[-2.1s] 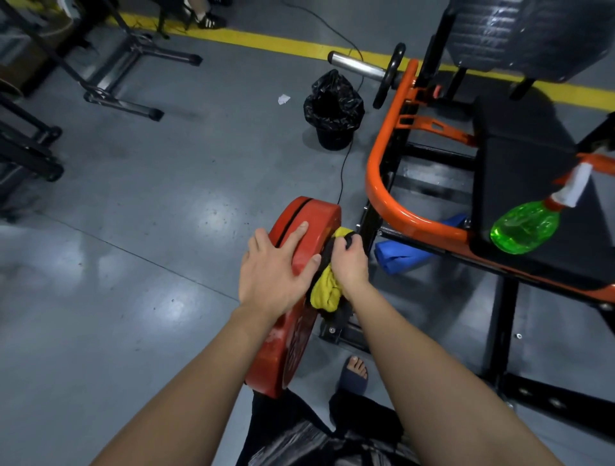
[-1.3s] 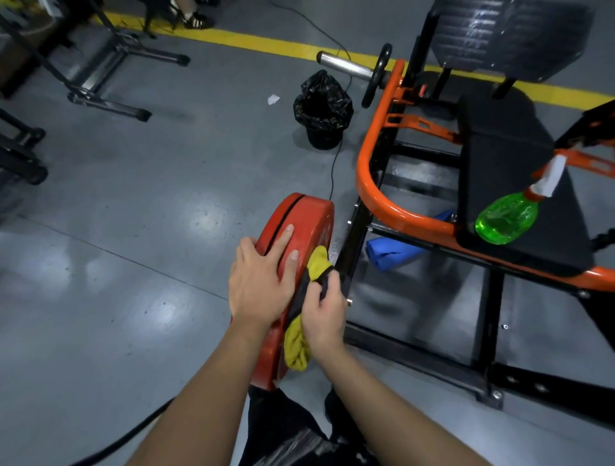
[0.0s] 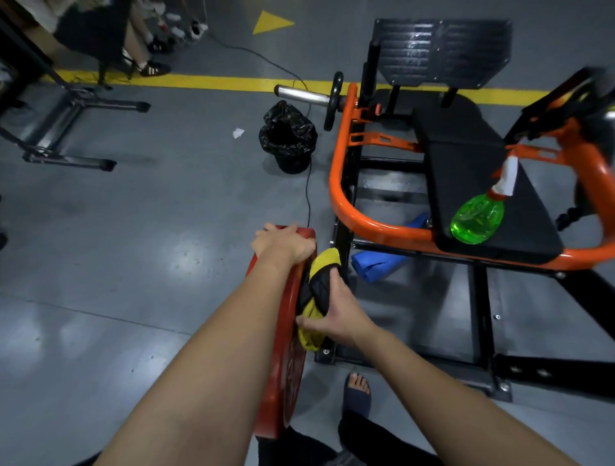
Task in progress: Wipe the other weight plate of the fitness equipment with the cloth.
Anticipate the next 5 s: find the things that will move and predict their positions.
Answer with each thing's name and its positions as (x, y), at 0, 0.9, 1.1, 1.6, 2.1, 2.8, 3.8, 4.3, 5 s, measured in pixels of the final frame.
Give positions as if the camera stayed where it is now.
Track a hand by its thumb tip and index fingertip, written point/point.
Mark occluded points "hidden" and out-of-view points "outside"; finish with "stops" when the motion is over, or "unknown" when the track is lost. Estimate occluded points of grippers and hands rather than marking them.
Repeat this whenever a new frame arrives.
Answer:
yellow and black cloth: (317, 296) (311, 303) (311, 283) (314, 282) (319, 287) (309, 314) (319, 276) (310, 321) (313, 322)
left hand: (314, 236)/(293, 223) (280, 242)/(264, 241) (278, 243)/(265, 234) (288, 244)/(266, 234) (304, 243)/(267, 234) (300, 284)/(247, 254) (293, 258)/(271, 238) (278, 298)/(253, 283) (308, 249)/(278, 230)
right hand: (292, 318)/(329, 267) (308, 279)/(321, 262) (319, 247)/(318, 245) (318, 241)/(323, 242) (310, 239)/(317, 245) (310, 285)/(318, 293) (324, 235)/(321, 238) (309, 276)/(312, 282) (312, 278)/(316, 287)

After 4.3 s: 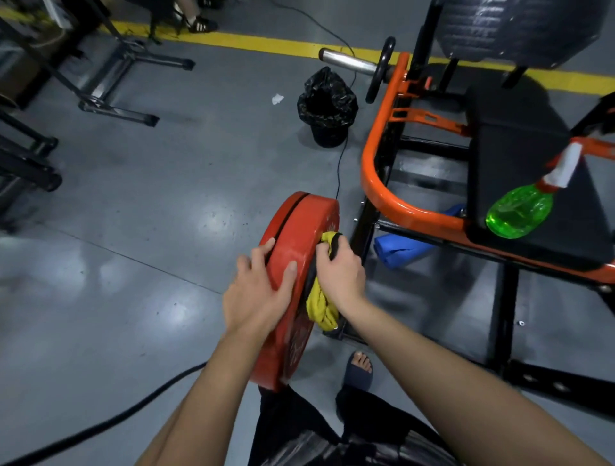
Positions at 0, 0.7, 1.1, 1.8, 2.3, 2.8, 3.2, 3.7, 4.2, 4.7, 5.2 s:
yellow and black cloth: (320, 288) (323, 290) (323, 288) (326, 282) (331, 255) (333, 269) (342, 298) (513, 364) outside outside outside
green spray bottle: (527, 206) (527, 206) (527, 206) (527, 206) (527, 206) (527, 206) (527, 206) (527, 206) (527, 206) (527, 206) (603, 249)
red weight plate: (293, 293) (294, 296) (285, 293) (291, 296) (290, 293) (288, 294) (291, 300) (295, 229) (295, 229) (295, 229) hidden
left hand: (291, 260)/(269, 242) (327, 218)/(301, 195) (313, 254)/(258, 200) (329, 209)/(301, 189) (317, 235)/(276, 201) (315, 240)/(276, 209) (322, 231)/(283, 203) (552, 293)/(537, 277) outside (593, 215)/(538, 163) outside
right hand: (325, 245)/(327, 252) (328, 247)/(331, 257) (327, 246)/(330, 244) (328, 241)/(333, 237) (340, 223)/(342, 228) (330, 227)/(327, 241) (355, 251)/(347, 261) (601, 320)/(558, 326) outside outside outside

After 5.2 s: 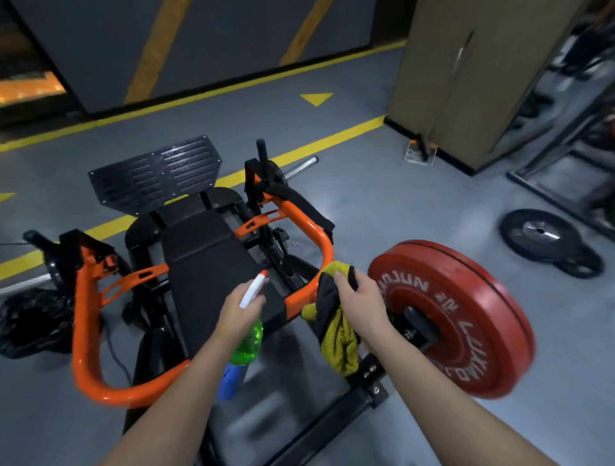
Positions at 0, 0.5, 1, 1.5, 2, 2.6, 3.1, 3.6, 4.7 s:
yellow and black cloth: (333, 317) (529, 326) (572, 335) (578, 357) (521, 345) (562, 327) (545, 404) (539, 390) (595, 426)
green spray bottle: (247, 331) (434, 331) (456, 340) (451, 338) (416, 330) (440, 343) (444, 344) (421, 347) (471, 381)
red weight plate: (452, 315) (452, 315) (452, 315) (463, 314) (452, 304) (522, 320) (494, 317) (470, 305) (455, 310)
left hand: (262, 299)/(271, 284) (466, 303)/(482, 287) (493, 297)/(505, 304) (482, 308)/(494, 299) (445, 303)/(454, 295) (480, 316)/(484, 312) (483, 323)/(494, 311) (456, 325)/(467, 320) (530, 358)/(527, 366)
right hand: (337, 272)/(335, 289) (535, 277)/(535, 295) (579, 290)/(579, 306) (534, 329)/(559, 323) (482, 328)/(511, 313) (548, 300)/(563, 299) (505, 376)/(554, 331) (504, 358)/(536, 343) (579, 389)/(601, 365)

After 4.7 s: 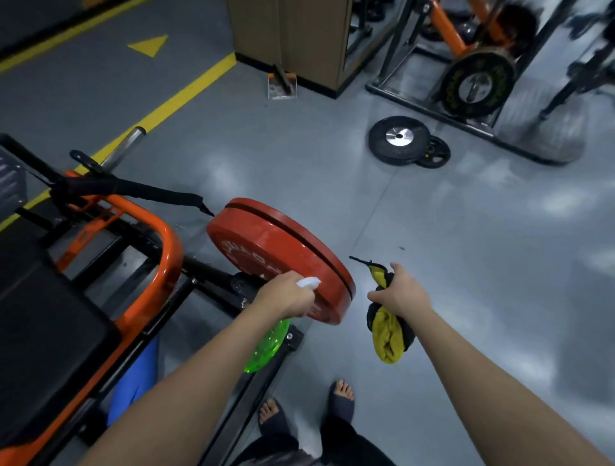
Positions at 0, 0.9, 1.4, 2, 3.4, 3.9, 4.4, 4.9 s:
yellow and black cloth: (388, 319) (264, 284) (169, 344) (119, 353) (299, 246) (288, 246) (288, 247) (270, 239)
green spray bottle: (269, 338) (173, 303) (24, 358) (32, 353) (49, 345) stops
red weight plate: (282, 258) (282, 258) (282, 258) (282, 258) (282, 258) (283, 262) (283, 266) (293, 265)
left hand: (310, 296)/(308, 305) (170, 278)/(177, 260) outside (46, 340)/outside (254, 226)/(252, 216) (256, 196)/(273, 203) (245, 190)/(258, 205) (243, 233)/(242, 221)
right hand: (372, 295)/(392, 264) (240, 259)/(254, 228) (135, 328)/(141, 293) (89, 337)/(102, 299) (288, 236)/(301, 223) (277, 239)/(278, 208) (284, 253)/(287, 221) (257, 231)/(266, 210)

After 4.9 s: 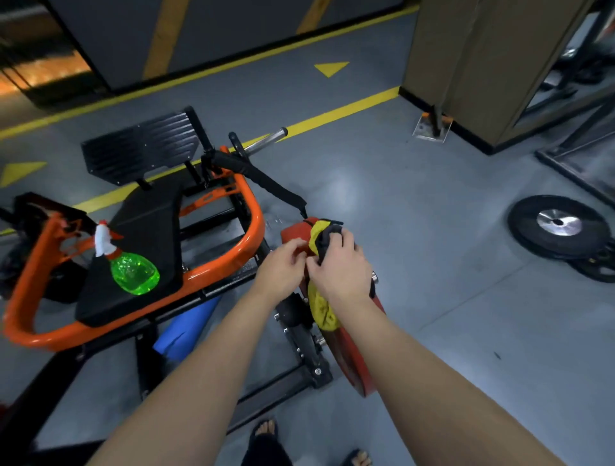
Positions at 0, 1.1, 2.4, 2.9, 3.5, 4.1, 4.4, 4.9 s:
yellow and black cloth: (323, 269) (299, 248) (339, 283) (302, 237) (334, 273) (303, 243) (323, 266) (295, 233)
red weight plate: (336, 307) (327, 303) (323, 295) (315, 295) (328, 290) (329, 297) (330, 292) (324, 300)
left hand: (300, 251)/(307, 240) (261, 242)/(267, 229) (318, 277)/(307, 251) (282, 247)/(285, 233) (301, 268)/(310, 242) (270, 249)/(271, 238) (292, 250)/(293, 235) (275, 256)/(278, 239)
right hand: (313, 256)/(333, 239) (286, 233)/(315, 217) (340, 266)/(364, 248) (306, 212)/(318, 209) (316, 277)/(359, 249) (294, 240)/(327, 222) (302, 270)/(346, 246) (280, 237)/(318, 216)

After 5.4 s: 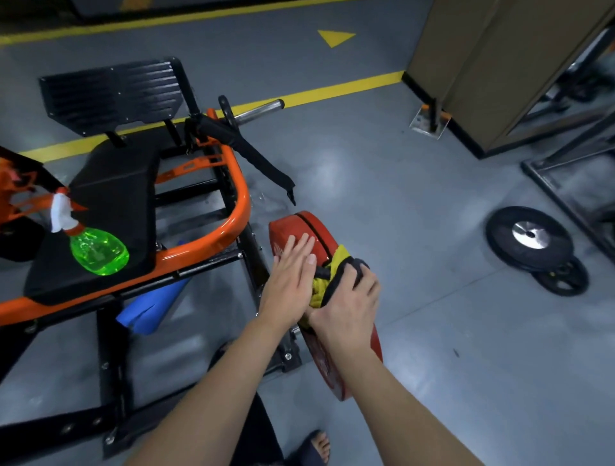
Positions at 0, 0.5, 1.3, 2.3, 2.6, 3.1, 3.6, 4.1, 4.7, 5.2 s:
yellow and black cloth: (332, 277) (307, 247) (310, 258) (322, 277) (301, 249) (328, 290) (305, 249) (322, 274) (330, 307) (313, 263)
red weight plate: (324, 303) (324, 317) (322, 314) (320, 316) (324, 325) (323, 310) (324, 317) (321, 310) (322, 310) (327, 315)
left hand: (310, 255)/(312, 235) (279, 232)/(282, 218) (283, 233)/(281, 219) (299, 256)/(299, 236) (269, 263)/(267, 241) (315, 266)/(316, 246) (282, 250)/(283, 232) (303, 252)/(302, 236) (341, 240)/(343, 237) (329, 217)/(325, 229)
right hand: (305, 299)/(347, 272) (286, 255)/(325, 234) (287, 262)/(330, 246) (303, 274)/(344, 252) (280, 257)/(327, 226) (318, 274)/(348, 265) (285, 250)/(327, 233) (304, 273)/(338, 247) (331, 304)/(351, 291) (316, 257)/(331, 246)

